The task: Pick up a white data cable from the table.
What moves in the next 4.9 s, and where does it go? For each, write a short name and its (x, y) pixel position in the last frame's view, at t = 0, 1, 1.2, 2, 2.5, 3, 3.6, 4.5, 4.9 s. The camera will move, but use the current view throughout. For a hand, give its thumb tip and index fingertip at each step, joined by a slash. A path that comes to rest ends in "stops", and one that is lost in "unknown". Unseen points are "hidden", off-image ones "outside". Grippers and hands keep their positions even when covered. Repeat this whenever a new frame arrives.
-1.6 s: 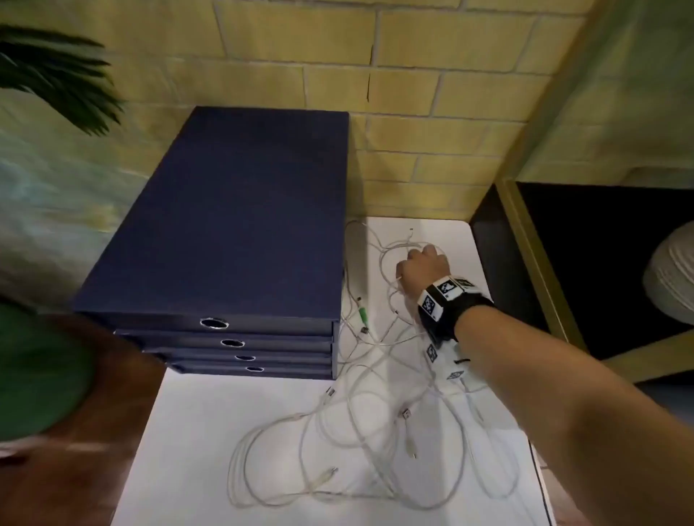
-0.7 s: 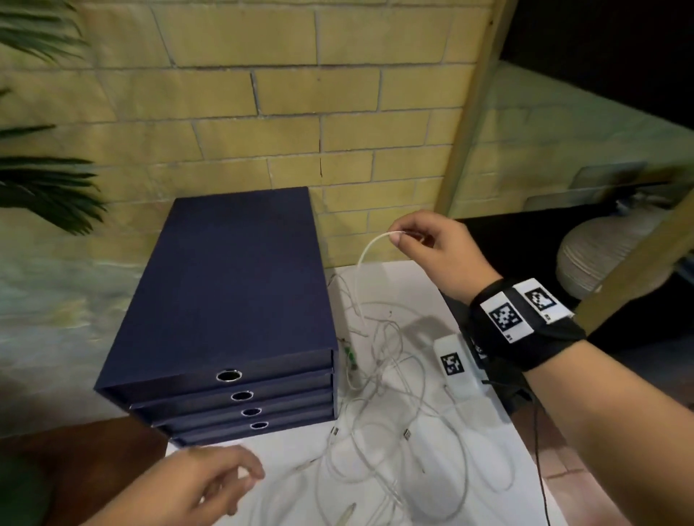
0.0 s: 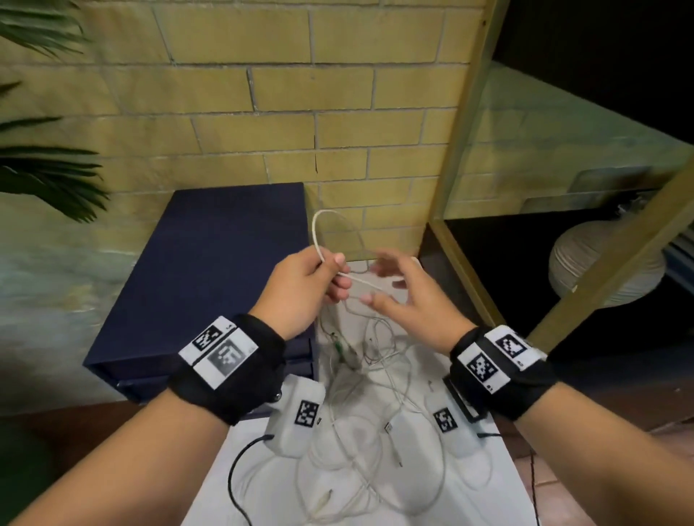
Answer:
bunch of white data cables: (345, 277) (403, 279) (385, 300) (377, 405) (367, 375) (370, 385) (379, 345) (404, 409) (394, 399)
left hand: (338, 252)/(346, 272) (430, 309)/(406, 247) (407, 287)/(421, 269) (366, 364)/(385, 387) (346, 384)/(363, 412) (369, 334)/(377, 326) (286, 305)/(310, 309) (348, 330)/(365, 335) (350, 330)/(359, 342)
right hand: (361, 291)/(366, 255) (422, 276)/(416, 267) (397, 318)/(393, 330) (376, 401)/(360, 355) (385, 304)/(382, 298) (364, 336)/(366, 337) (421, 306)/(408, 303) (433, 359)/(425, 349) (432, 352)/(424, 337)

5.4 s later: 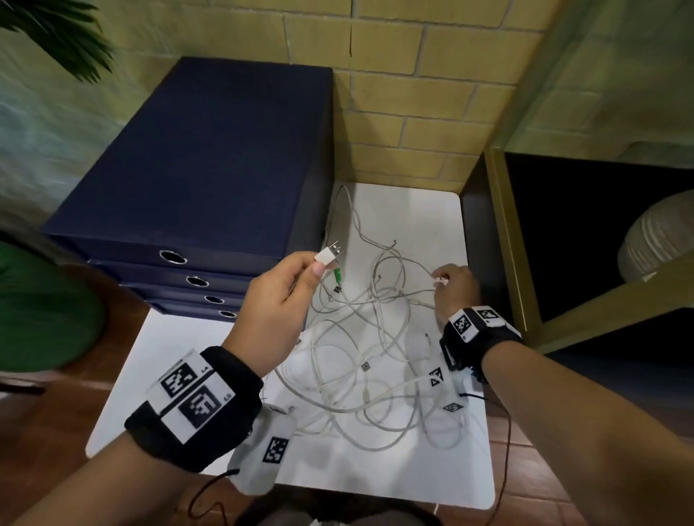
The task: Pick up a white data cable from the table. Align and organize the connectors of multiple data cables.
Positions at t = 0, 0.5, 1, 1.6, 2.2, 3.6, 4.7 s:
bunch of white data cables: (360, 342) (362, 348) (357, 347) (370, 319) (353, 295) (324, 319) (331, 305)
left hand: (318, 260)/(334, 266) (316, 272)/(332, 278) (302, 275)/(322, 282) (315, 206)/(340, 210) (356, 222)/(374, 240) (341, 198)/(326, 193) (231, 159)/(241, 203)
right hand: (445, 284)/(436, 276) (425, 279)/(418, 275) (435, 239)/(431, 232) (403, 184)/(394, 164) (353, 213)/(376, 184) (365, 203)/(368, 207) (497, 160)/(480, 133)

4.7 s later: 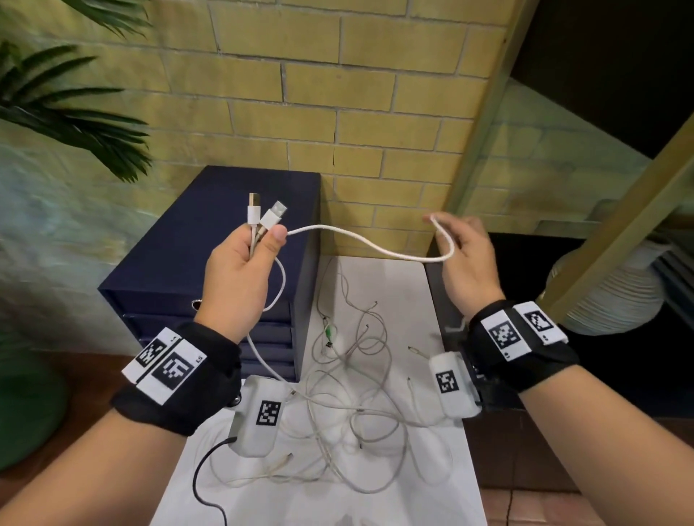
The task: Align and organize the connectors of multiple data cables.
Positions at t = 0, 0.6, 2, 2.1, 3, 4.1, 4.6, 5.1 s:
bunch of white data cables: (336, 325) (339, 356) (351, 325) (353, 321) (352, 322) (331, 370) (334, 349) (333, 337)
left hand: (278, 225)/(280, 252) (287, 227)/(274, 264) (282, 219)/(283, 250) (286, 220)/(284, 254) (302, 227)/(303, 263) (312, 297)/(326, 320) (301, 278)/(317, 299) (298, 265)/(305, 293)
right hand: (437, 227)/(425, 211) (415, 334)/(402, 317) (400, 336)/(408, 338) (401, 329)/(411, 328) (407, 336)/(411, 332) (379, 415)/(376, 414) (414, 308)/(405, 302) (411, 230)/(411, 218)

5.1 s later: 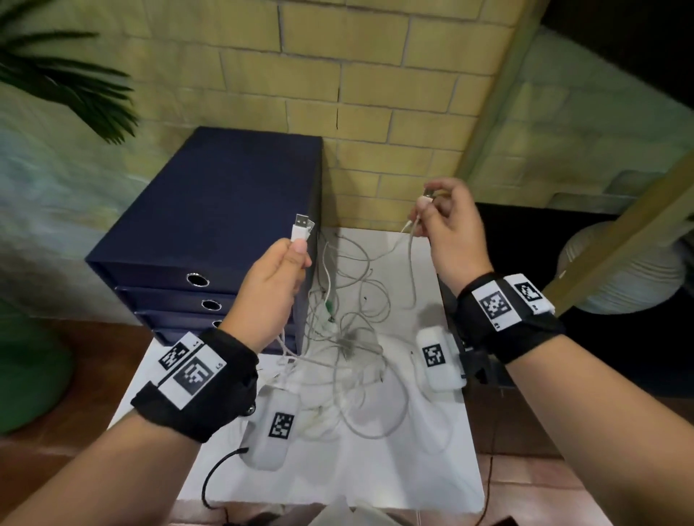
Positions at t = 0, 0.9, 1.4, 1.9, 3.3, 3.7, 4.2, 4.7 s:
bunch of white data cables: (336, 314) (354, 326) (345, 316) (333, 319) (333, 308) (310, 320) (321, 315) (327, 303)
left hand: (299, 238)/(307, 268) (351, 247)/(368, 266) (319, 214)/(335, 235) (287, 218)/(298, 244) (318, 233)/(306, 236) (281, 247)/(273, 255) (287, 237)/(278, 248) (302, 220)/(278, 235)
right hand: (423, 200)/(424, 188) (359, 227)/(354, 218) (358, 309)/(359, 314) (384, 275)/(379, 285) (371, 286)/(364, 290) (382, 246)/(371, 249) (440, 144)/(436, 142) (452, 166)/(437, 158)

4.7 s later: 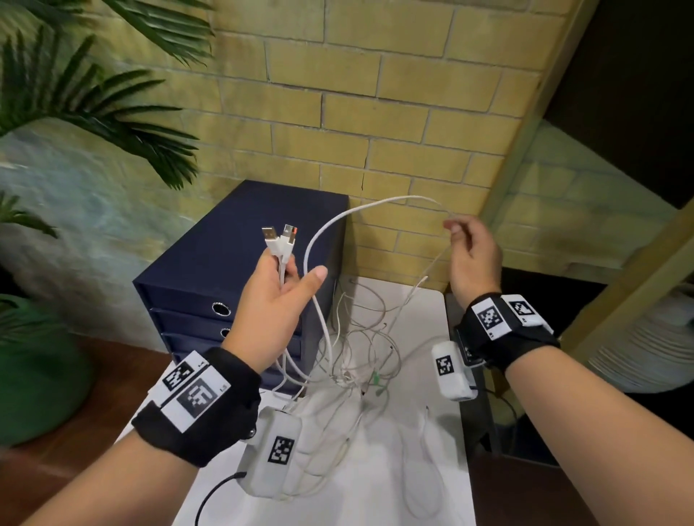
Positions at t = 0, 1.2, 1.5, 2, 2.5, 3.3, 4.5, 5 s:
bunch of white data cables: (331, 342) (359, 311) (365, 310) (353, 339) (344, 383) (269, 460) (260, 442) (285, 409)
left hand: (316, 265)/(294, 275) (306, 247)/(287, 269) (311, 255)/(293, 277) (291, 248)/(289, 278) (294, 274)/(296, 304) (260, 361)/(256, 386) (258, 344)/(252, 369) (273, 321)/(261, 343)
right hand: (456, 230)/(443, 222) (426, 231)/(435, 237) (447, 217)/(446, 215) (425, 306)/(431, 303) (402, 408)/(414, 403) (291, 438)/(292, 433) (304, 416)/(304, 414) (344, 325)/(326, 327)

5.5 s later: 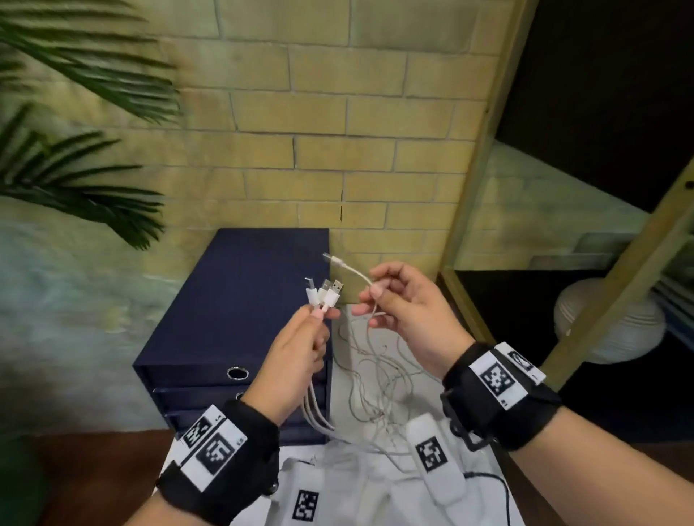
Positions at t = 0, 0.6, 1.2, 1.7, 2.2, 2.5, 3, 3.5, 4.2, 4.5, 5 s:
bunch of white data cables: (331, 407) (341, 370) (343, 369) (333, 366) (324, 378) (324, 378) (328, 340) (347, 323) (362, 345) (366, 406) (357, 471)
left hand: (318, 308)/(340, 319) (329, 266)/(347, 278) (339, 262)/(356, 274) (292, 240)/(313, 242) (283, 259)/(299, 262) (282, 253)/(296, 260) (304, 246)/(312, 270) (281, 255)/(283, 284) (307, 281)/(311, 297) (330, 311)/(328, 328) (357, 380)/(366, 393)
right hand: (371, 286)/(371, 279) (356, 277)/(355, 264) (347, 293)/(360, 292) (414, 312)/(409, 323) (425, 208)/(419, 199) (426, 283)/(404, 274) (317, 380)/(300, 340) (398, 299)/(411, 296) (418, 330)/(419, 324) (419, 425)/(414, 412) (384, 420)/(367, 422)

